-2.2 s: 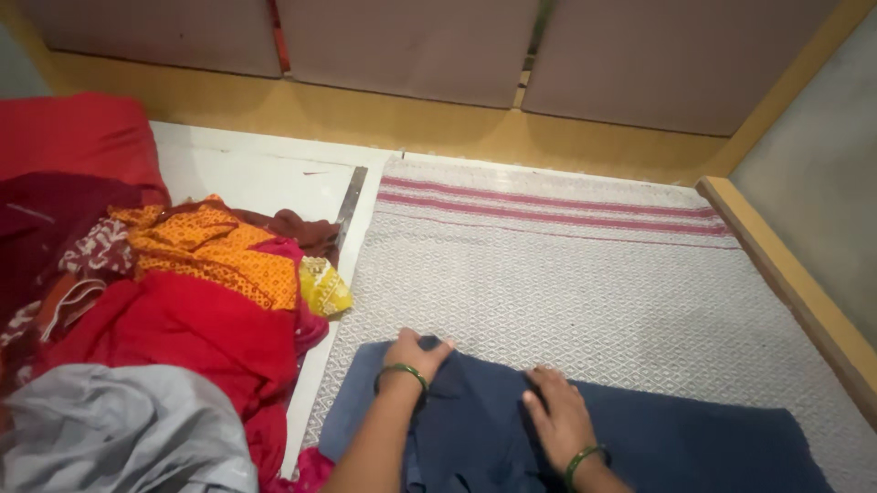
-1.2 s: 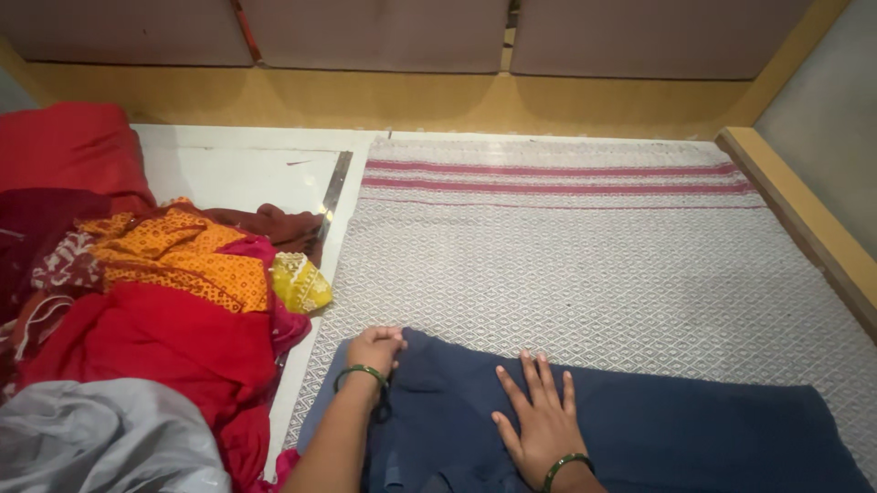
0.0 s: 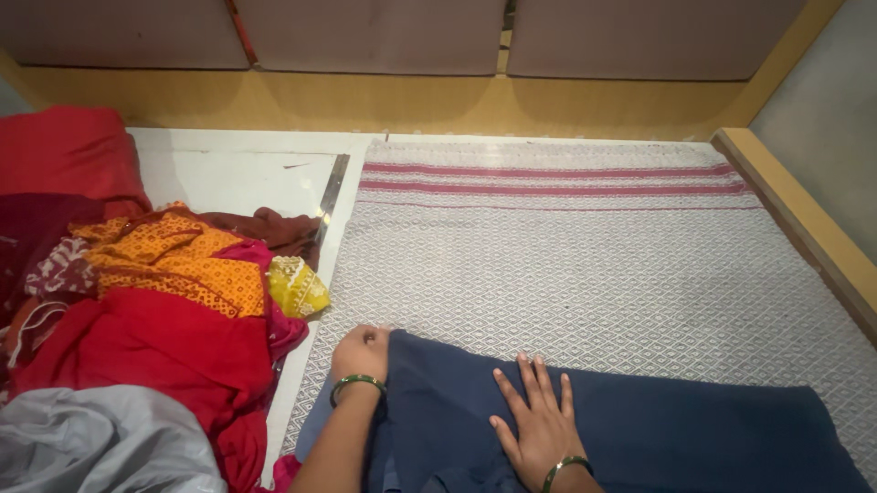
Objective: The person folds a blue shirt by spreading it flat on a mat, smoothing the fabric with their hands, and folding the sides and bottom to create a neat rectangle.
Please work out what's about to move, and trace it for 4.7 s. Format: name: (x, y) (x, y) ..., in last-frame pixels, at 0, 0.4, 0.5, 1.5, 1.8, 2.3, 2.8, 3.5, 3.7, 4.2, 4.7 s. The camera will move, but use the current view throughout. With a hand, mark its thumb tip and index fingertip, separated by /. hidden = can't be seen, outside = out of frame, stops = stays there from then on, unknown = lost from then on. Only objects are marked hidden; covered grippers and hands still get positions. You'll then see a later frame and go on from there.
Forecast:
dark blue shirt: (569, 433) (577, 435) (578, 435) (570, 439) (570, 439) (570, 439) (570, 439) (562, 453) (565, 458) (563, 456) (570, 457)
left hand: (382, 327)/(376, 334) (394, 331)/(408, 330) (393, 335)/(408, 332) (446, 328)/(453, 318) (468, 374)/(449, 336) (444, 362)/(420, 320) (453, 424)/(453, 390) outside outside (408, 482)/(398, 458) (396, 456)/(394, 440)
right hand: (495, 417)/(497, 366) (494, 418)/(496, 366) (495, 418)/(496, 366) (495, 419)/(497, 367) (495, 418)/(498, 365) (601, 403)/(654, 369) (544, 491)/(518, 462) outside/(520, 491) outside outside outside

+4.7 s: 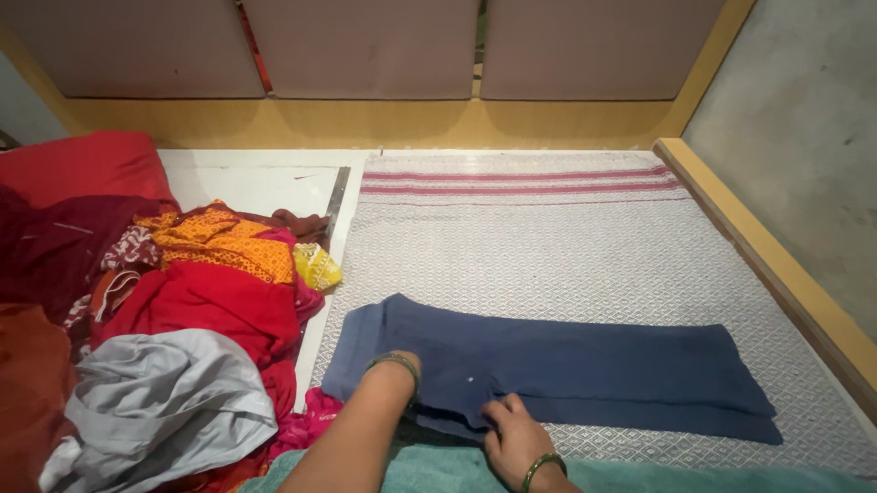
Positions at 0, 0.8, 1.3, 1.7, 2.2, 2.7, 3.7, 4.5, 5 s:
dark blue shirt: (541, 375) (533, 374) (533, 361) (536, 363) (539, 364) (534, 358) (538, 365) stops
left hand: (406, 382)/(403, 374) (414, 362)/(419, 364) (419, 330)/(403, 318) (400, 327)/(407, 313) (406, 352)/(395, 348) (417, 318)/(403, 321) (402, 338)/(426, 316) (400, 336)/(415, 301) (413, 362)/(414, 304)
right hand: (492, 433)/(484, 407) (483, 361)/(482, 351) (486, 342)/(491, 317) (480, 347)/(481, 320) (473, 354)/(482, 319) stops

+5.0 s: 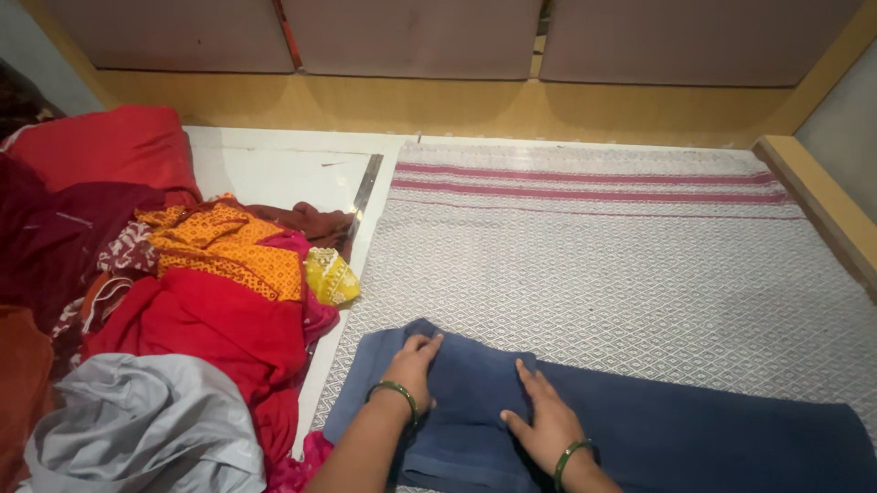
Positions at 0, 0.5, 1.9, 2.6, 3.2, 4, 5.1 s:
dark blue shirt: (589, 429) (581, 432) (581, 432) (573, 436) (493, 447) (458, 416) (467, 405)
left hand: (433, 408)/(441, 335) (453, 369)/(464, 331) (581, 485)/(551, 399) (515, 396)/(500, 366) (413, 331)/(432, 348) (394, 356)/(390, 339) (593, 458)/(586, 398)
right hand: (505, 415)/(518, 356) (483, 401)/(504, 346) (792, 448)/(855, 425) (803, 457)/(827, 448) (570, 369)/(577, 350) (551, 454)/(560, 404) (534, 419)/(546, 363)

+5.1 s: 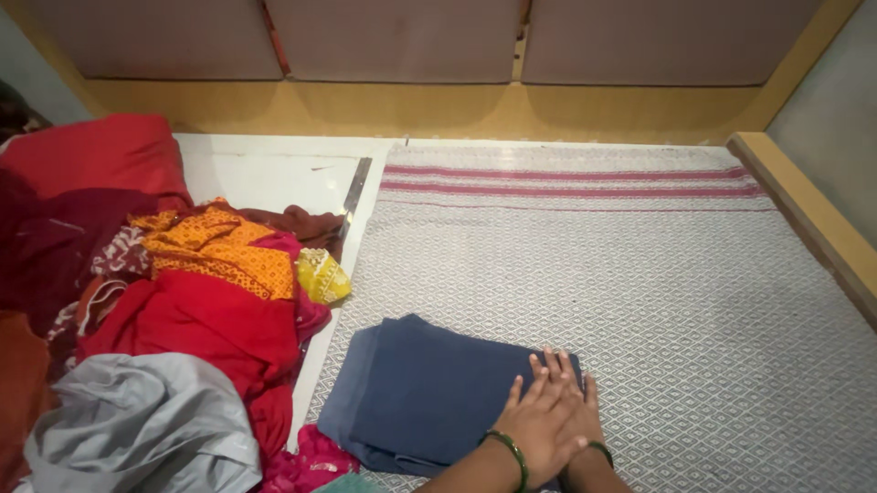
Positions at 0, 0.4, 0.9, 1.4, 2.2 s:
left hand: (580, 442)/(572, 388) (463, 377)/(449, 331) (453, 372)/(433, 316) (456, 371)/(436, 317) (465, 382)/(448, 327)
right hand: (525, 411)/(535, 359) (528, 400)/(534, 355) (550, 369)/(557, 333) (568, 348)/(571, 356) (516, 404)/(541, 356)

